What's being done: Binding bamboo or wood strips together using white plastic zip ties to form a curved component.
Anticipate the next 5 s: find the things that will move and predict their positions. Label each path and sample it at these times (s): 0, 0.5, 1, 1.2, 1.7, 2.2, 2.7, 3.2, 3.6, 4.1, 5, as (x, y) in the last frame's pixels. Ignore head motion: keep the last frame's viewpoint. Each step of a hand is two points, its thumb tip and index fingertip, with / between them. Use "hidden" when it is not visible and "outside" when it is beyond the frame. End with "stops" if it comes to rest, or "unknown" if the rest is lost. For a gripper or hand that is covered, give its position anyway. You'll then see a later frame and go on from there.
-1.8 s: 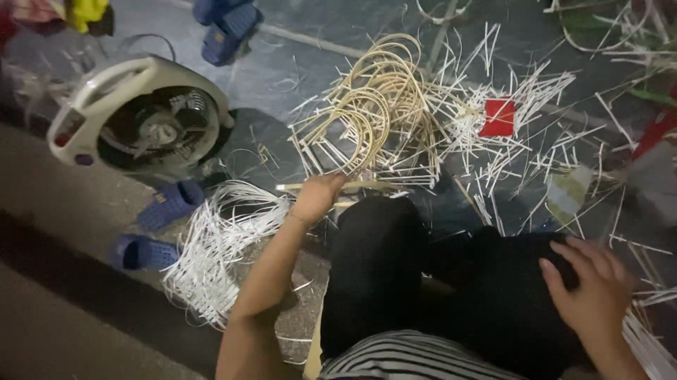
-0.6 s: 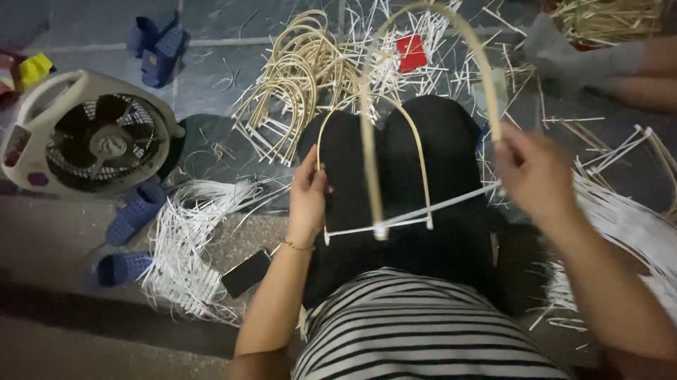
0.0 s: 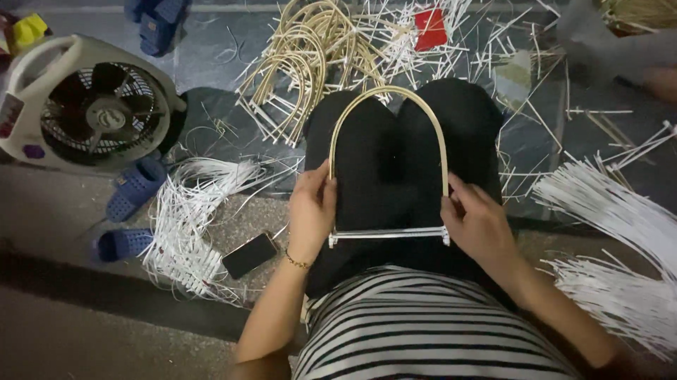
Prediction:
bamboo arch with white crossbar: (385, 91) (386, 91) (388, 90) (389, 87) (384, 80) (382, 123) (392, 156) (398, 153) (402, 149) (399, 165) (405, 158)
bamboo arch with white crossbar: (388, 89) (389, 89) (391, 89) (392, 86) (386, 78) (384, 130) (391, 163) (397, 160) (402, 154) (397, 172) (404, 165)
left hand: (332, 180)/(328, 162) (333, 181)/(331, 163) (333, 182)/(329, 165) (333, 179)/(329, 162) (332, 177)/(328, 161) (325, 159)/(321, 140) (337, 170)/(336, 152) (378, 152)/(379, 156) (386, 164)/(387, 139) (355, 166)/(354, 155) (363, 158)/(363, 143)
right hand: (445, 202)/(448, 174) (444, 200)/(446, 170) (442, 197)/(447, 170) (441, 196)/(446, 168) (444, 200)/(445, 183) (441, 167)/(447, 151) (443, 174)/(444, 139) (414, 170)/(416, 162) (418, 157)/(417, 157) (533, 230)/(534, 220) (492, 122)/(482, 117)

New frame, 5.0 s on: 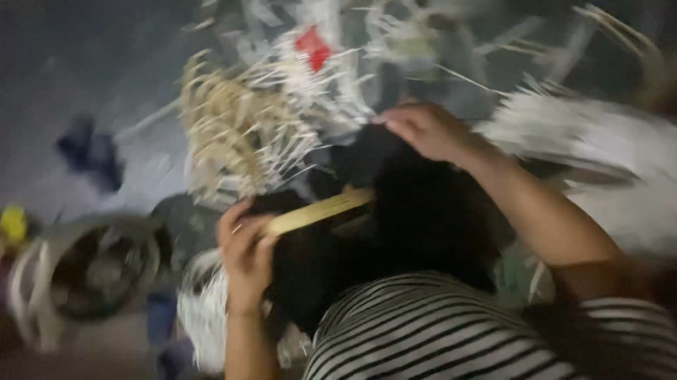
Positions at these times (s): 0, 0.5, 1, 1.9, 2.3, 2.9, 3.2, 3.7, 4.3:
bamboo arch with white crossbar: (315, 209) (316, 212) (315, 205) (298, 224) (320, 211) (312, 215) (319, 220) (319, 231) (325, 230)
bamboo arch with white crossbar: (317, 216) (318, 218) (318, 211) (300, 228) (322, 217) (314, 220) (321, 227) (321, 237) (327, 236)
white plastic tie strip: (372, 119) (298, 178) (302, 130) (378, 260) (285, 161) (302, 222) (382, 335) (347, 148) (370, 227)
left hand: (273, 233)/(269, 217) (288, 235)/(282, 217) (286, 228)/(279, 211) (296, 235)/(292, 215) (300, 233)/(294, 215) (307, 229)/(308, 213) (315, 238)/(311, 221) (310, 248)/(303, 227) (320, 246)/(316, 228)
right hand: (399, 117)/(390, 115) (328, 140)/(324, 137) (473, 106)/(471, 93) (316, 245)/(303, 248) (298, 193)/(313, 187) (322, 252)/(310, 253) (312, 235)/(319, 224) (344, 97)/(357, 101) (318, 224)/(318, 216)

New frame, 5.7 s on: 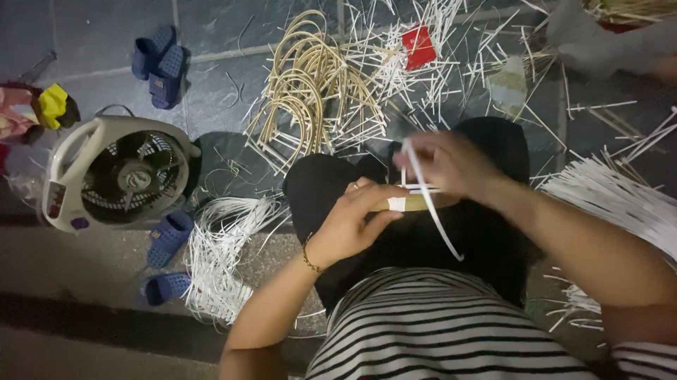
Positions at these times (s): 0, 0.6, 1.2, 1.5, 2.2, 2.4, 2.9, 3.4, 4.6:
white plastic tie strip: (425, 190) (415, 248) (433, 139) (402, 202) (368, 142) (338, 123) (386, 246) (465, 151) (431, 224)
left hand: (400, 218)/(403, 194) (399, 210)/(402, 194) (399, 215)/(405, 196) (398, 214)/(403, 198) (379, 214)/(373, 190) (377, 212)/(380, 194) (389, 204)/(394, 187) (406, 223)/(400, 190) (407, 213)/(401, 192)
right hand: (399, 165)/(401, 164) (409, 243)/(404, 237) (445, 107)/(454, 123) (404, 239)/(399, 235) (353, 174)/(370, 175) (364, 179)/(379, 176) (388, 237)/(382, 232) (432, 165)/(430, 169) (409, 177)/(407, 170)

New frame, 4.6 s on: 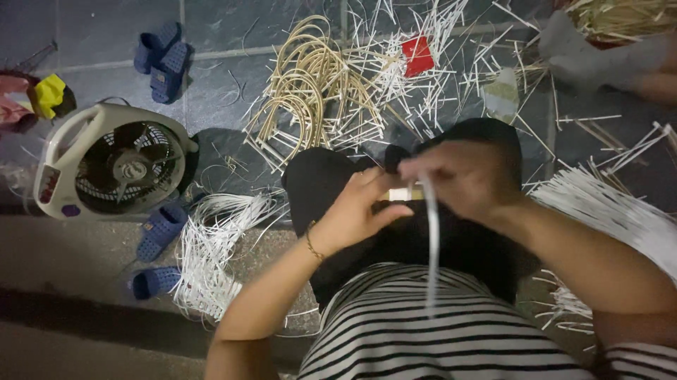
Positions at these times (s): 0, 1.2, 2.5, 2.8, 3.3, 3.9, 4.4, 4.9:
bamboo arch with white crossbar: (406, 192) (394, 198) (394, 191) (391, 162) (374, 176) (385, 181) (341, 163) (360, 152)
bamboo arch with white crossbar: (406, 197) (394, 204) (394, 197) (392, 167) (377, 181) (386, 185) (344, 166) (363, 155)
white plastic tie strip: (433, 222) (413, 153) (401, 266) (494, 112) (495, 213) (384, 186) (350, 96) (398, 115)
left hand: (408, 212)/(402, 191) (411, 212)/(385, 187) (392, 187)/(384, 166) (381, 187)/(368, 186) (356, 180)/(365, 158) (368, 194)/(375, 171) (344, 152)/(351, 145) (354, 155)/(360, 149)
right hand: (413, 175)/(411, 169) (397, 183)/(394, 165) (401, 219)/(392, 215) (427, 159)/(427, 155) (411, 193)/(403, 177) (417, 217)/(413, 209) (368, 148)/(349, 132) (444, 140)/(432, 136)

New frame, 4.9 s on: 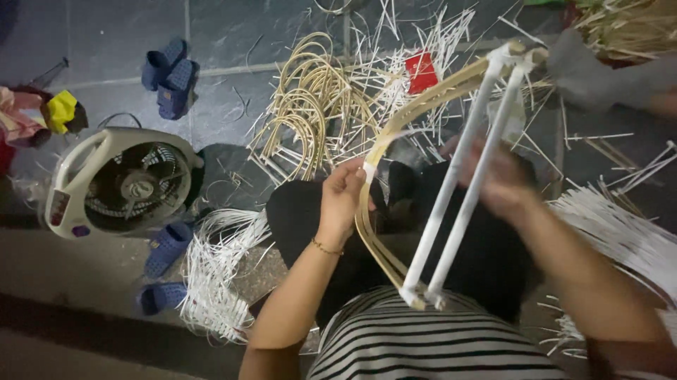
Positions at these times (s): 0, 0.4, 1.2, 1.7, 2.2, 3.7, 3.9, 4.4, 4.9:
bamboo arch with white crossbar: (368, 169) (390, 180) (394, 182) (398, 179) (403, 189) (411, 181) (415, 182) (419, 189) (430, 200)
bamboo arch with white crossbar: (371, 172) (393, 183) (398, 185) (403, 183) (407, 191) (415, 184) (419, 185) (422, 192) (434, 203)
white plastic tie strip: (407, 134) (409, 181) (403, 177) (415, 161) (427, 146) (419, 182) (421, 183) (426, 185) (474, 167)
left hand: (363, 172)/(369, 165) (385, 183)/(390, 177) (389, 184)/(393, 179) (402, 191)/(399, 184) (410, 195)/(409, 185) (404, 180)/(418, 184) (413, 194)/(422, 186) (396, 185)/(421, 187) (429, 187)/(443, 201)
right hand: (453, 160)/(441, 155) (403, 201)/(401, 193) (406, 189)/(399, 177) (449, 143)/(448, 147) (414, 177)/(419, 164) (415, 204)/(420, 202) (425, 204)/(427, 185) (437, 184)/(434, 167) (462, 175)/(463, 172)

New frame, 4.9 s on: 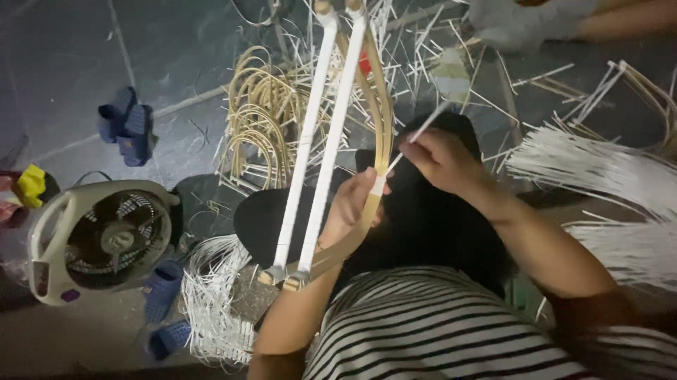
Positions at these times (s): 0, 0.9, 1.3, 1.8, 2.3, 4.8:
bamboo arch with white crossbar: (377, 184) (385, 172) (412, 177) (362, 189) (300, 200) hidden
bamboo arch with white crossbar: (381, 186) (388, 175) (416, 179) (367, 191) (302, 205) hidden
white plastic tie strip: (413, 139) (422, 129) (455, 126) hidden hidden hidden
green-handled scissors: hidden hidden (483, 216) (492, 208) (512, 269) hidden
left hand: (370, 171)/(390, 181) (376, 167)/(389, 162) (412, 175)/(423, 170) (352, 177)/(357, 163) (310, 205)/(302, 198) unknown
right hand: (403, 150)/(404, 147) (497, 242)/(503, 228) (467, 232)/(483, 194) (485, 223)/(504, 212) (571, 233)/(556, 242) (569, 258)/(561, 270)

